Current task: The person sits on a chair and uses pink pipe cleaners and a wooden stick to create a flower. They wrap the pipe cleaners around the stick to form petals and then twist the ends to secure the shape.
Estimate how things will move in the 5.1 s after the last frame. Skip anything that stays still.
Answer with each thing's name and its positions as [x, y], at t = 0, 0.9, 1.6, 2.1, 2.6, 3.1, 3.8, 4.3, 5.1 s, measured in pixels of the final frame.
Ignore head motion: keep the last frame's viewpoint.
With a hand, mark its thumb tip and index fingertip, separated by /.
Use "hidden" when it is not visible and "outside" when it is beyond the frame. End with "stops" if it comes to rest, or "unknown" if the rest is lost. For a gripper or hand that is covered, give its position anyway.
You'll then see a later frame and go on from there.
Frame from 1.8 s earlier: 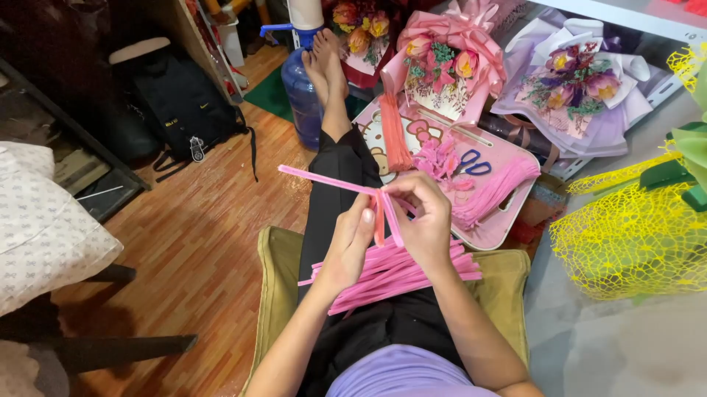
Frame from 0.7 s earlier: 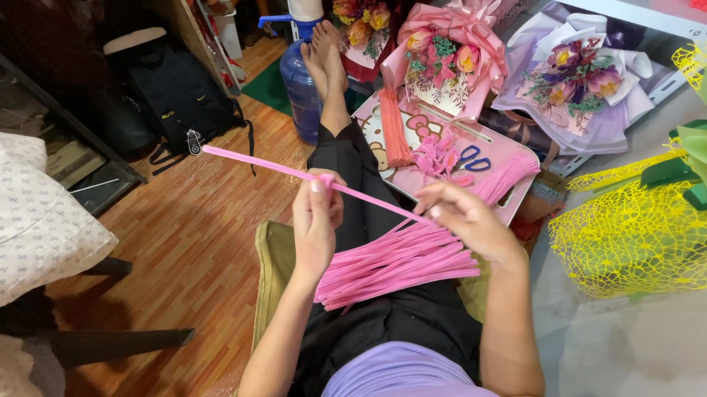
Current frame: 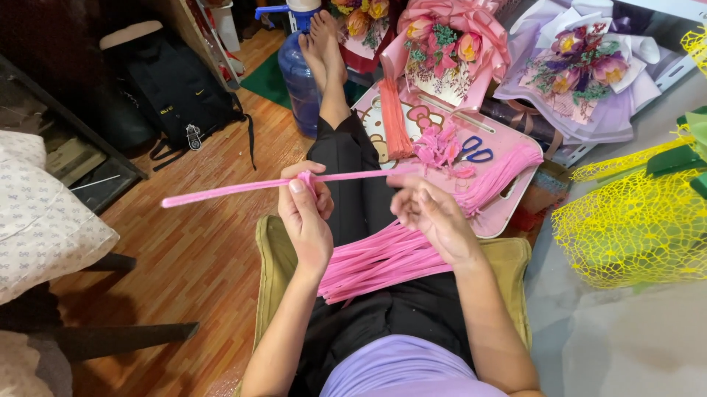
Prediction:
pink and coral pipe cleaner petal: [307, 180] [387, 199] [383, 197] [382, 196] [402, 190] [414, 177] [413, 177] [415, 178] [418, 185]
left hand: [290, 181]/[322, 169] [383, 202]/[392, 202] [381, 202]/[387, 206] [381, 204]/[387, 206] [387, 200]/[397, 207] [393, 199]/[403, 210] [387, 195]/[391, 214] [392, 203]/[392, 216] [392, 204]/[387, 216]
right hand: [420, 189]/[392, 182] [403, 165]/[379, 154] [376, 173]/[376, 172] [373, 172]/[375, 169] [414, 142]/[408, 152] [465, 129]/[452, 135] [477, 133]/[460, 135] [473, 118]/[460, 126] [492, 132]/[481, 140]

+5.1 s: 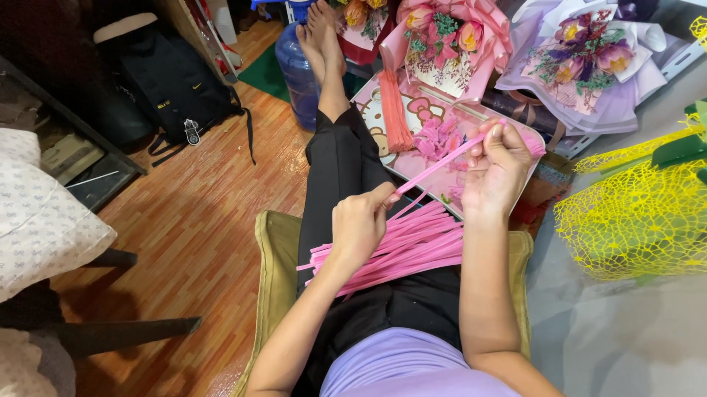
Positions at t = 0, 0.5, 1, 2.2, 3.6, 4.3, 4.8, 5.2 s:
pink and coral pipe cleaner petal: [420, 176] [418, 170] [427, 212] [434, 213] [389, 176] [386, 188] [390, 199] [386, 162]
left hand: [394, 196]/[388, 209] [392, 190]/[392, 207] [398, 219]/[400, 251] [415, 236]/[419, 264] [383, 192]/[382, 200] [381, 195]/[375, 201] [392, 209]/[387, 200] [386, 192]/[380, 152]
right hand: [496, 122]/[484, 130] [487, 116]/[470, 121] [410, 231]/[403, 220] [422, 234]/[423, 227] [384, 182]/[379, 173] [382, 185]/[381, 170] [385, 193]/[385, 186] [394, 160]/[394, 156]

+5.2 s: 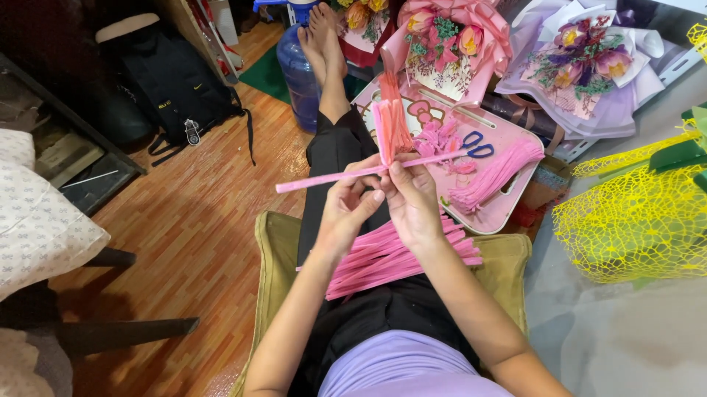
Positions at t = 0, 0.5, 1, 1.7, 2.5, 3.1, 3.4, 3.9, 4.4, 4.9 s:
pink and coral pipe cleaner petal: [386, 164] [347, 173] [382, 190] [354, 173] [346, 174] [345, 174] [349, 173] [339, 173] [337, 177] [352, 178]
left hand: [385, 194]/[379, 154] [351, 172]/[356, 168] [385, 192]/[392, 188] [353, 177]/[359, 172] [344, 174]/[351, 175] [347, 174]/[349, 171] [352, 175]/[353, 166] [339, 171]/[340, 168] [336, 174]/[342, 182] [356, 178]/[355, 180]
right hand: [393, 162]/[393, 158] [412, 157]/[428, 131] [404, 162]/[405, 139] [398, 177]/[402, 169] [395, 187]/[414, 180] [398, 190]/[404, 164] [396, 188]/[403, 160] [391, 194]/[394, 157] [387, 196]/[385, 174] [387, 180]/[385, 172]

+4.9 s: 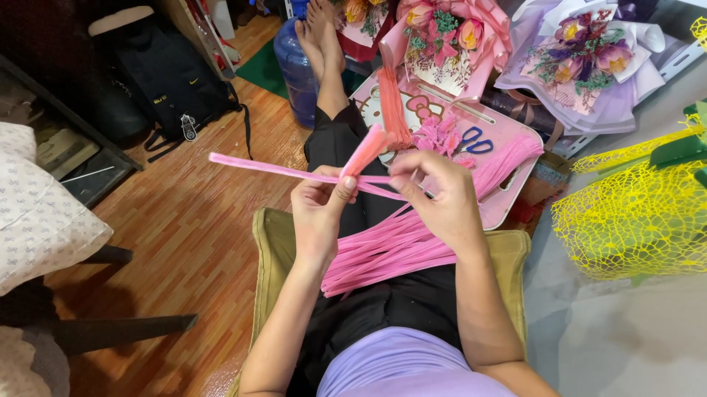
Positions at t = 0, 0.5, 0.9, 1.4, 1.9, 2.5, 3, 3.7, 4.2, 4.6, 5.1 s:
pink and coral pipe cleaner petal: [351, 175] [361, 182] [355, 180] [367, 189] [358, 186] [374, 194] [382, 202] [371, 194] [375, 192] stops
left hand: [355, 175]/[354, 177] [366, 184]/[364, 180] [355, 179]/[357, 178] [368, 185]/[370, 191] [360, 181]/[362, 183] [377, 196]/[369, 194] [389, 192]/[393, 205] [367, 194]/[377, 194] [377, 188]/[378, 187] [381, 191]/[375, 189] [379, 190]/[377, 195]
right hand: [387, 177]/[385, 169] [416, 163]/[428, 147] [398, 173]/[402, 171] [417, 165]/[414, 145] [394, 197]/[407, 188] [408, 170]/[413, 164] [424, 195]/[419, 201] [409, 182]/[410, 192] [404, 193]/[407, 200] [413, 180]/[412, 186] [412, 167]/[416, 168]

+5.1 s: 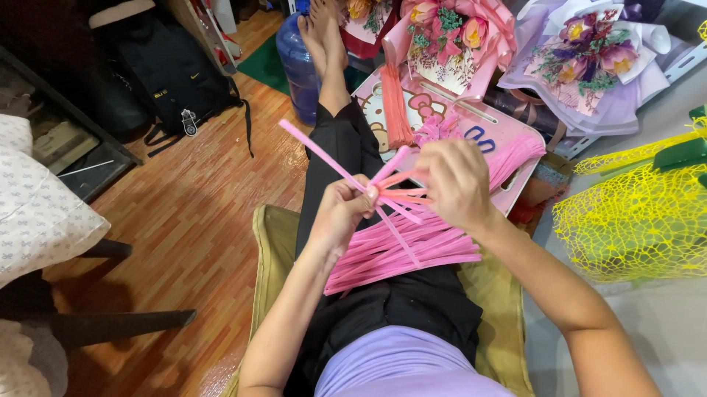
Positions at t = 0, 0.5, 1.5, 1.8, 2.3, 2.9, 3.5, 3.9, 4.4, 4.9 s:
pink and coral pipe cleaner petal: [379, 192] [375, 191] [348, 165] [394, 189] [393, 207] [405, 206] [335, 163] [342, 165] [351, 169] [352, 169]
left hand: [380, 189]/[378, 194] [378, 190]/[375, 192] [341, 170]/[347, 172] [393, 189]/[389, 203] [408, 215]/[389, 223] [407, 229]/[398, 223] [332, 162]/[328, 168] [338, 163]/[339, 166] [349, 167]/[346, 166] [348, 167]/[347, 165]
right hand: [414, 167]/[417, 168] [396, 167]/[398, 165] [402, 176]/[369, 153] [390, 179]/[338, 167] [378, 218]/[392, 225] [398, 189]/[345, 182] [345, 293]/[339, 297] [330, 311]/[321, 307] [405, 281]/[404, 276] [386, 274]/[387, 273]

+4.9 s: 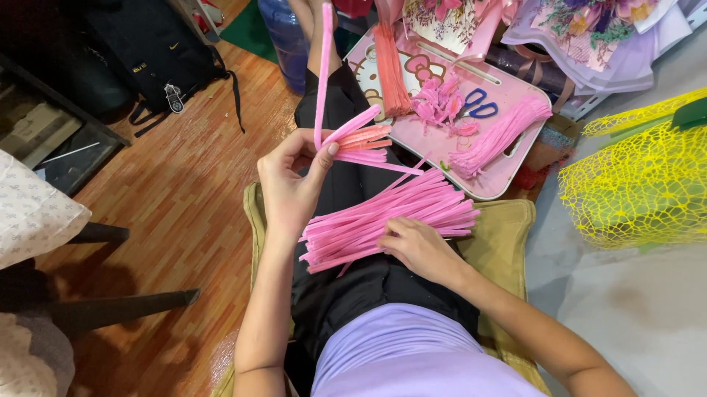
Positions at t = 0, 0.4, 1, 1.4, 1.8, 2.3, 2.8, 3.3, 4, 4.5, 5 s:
pink and coral pipe cleaner petal: [340, 143] [342, 145] [343, 152] [373, 182] [372, 181] [373, 184] [375, 188] [353, 179] [360, 164] [349, 167] [350, 171]
thin wooden stick: [386, 252] [382, 251] [375, 275] [459, 95] [469, 98] [465, 91] [440, 165] [362, 247] [410, 100] [411, 95] [378, 133]
left hand: [336, 141]/[335, 139] [339, 142]/[338, 140] [335, 143]/[334, 139] [363, 172]/[368, 168] [362, 181]/[367, 176] [366, 189]/[367, 186] [366, 192]/[368, 200] [339, 163]/[351, 164] [349, 169]/[354, 167] [337, 175]/[342, 174] [335, 179]/[340, 178]
right hand: [385, 250]/[385, 248] [390, 253]/[393, 248] [422, 251]/[418, 255] [472, 153]/[478, 119] [476, 158]/[480, 140] [479, 144]/[482, 130] [429, 152]/[423, 147] [385, 238]/[386, 242] [447, 139]/[441, 131] [444, 138]/[436, 122] [412, 154]/[407, 156]

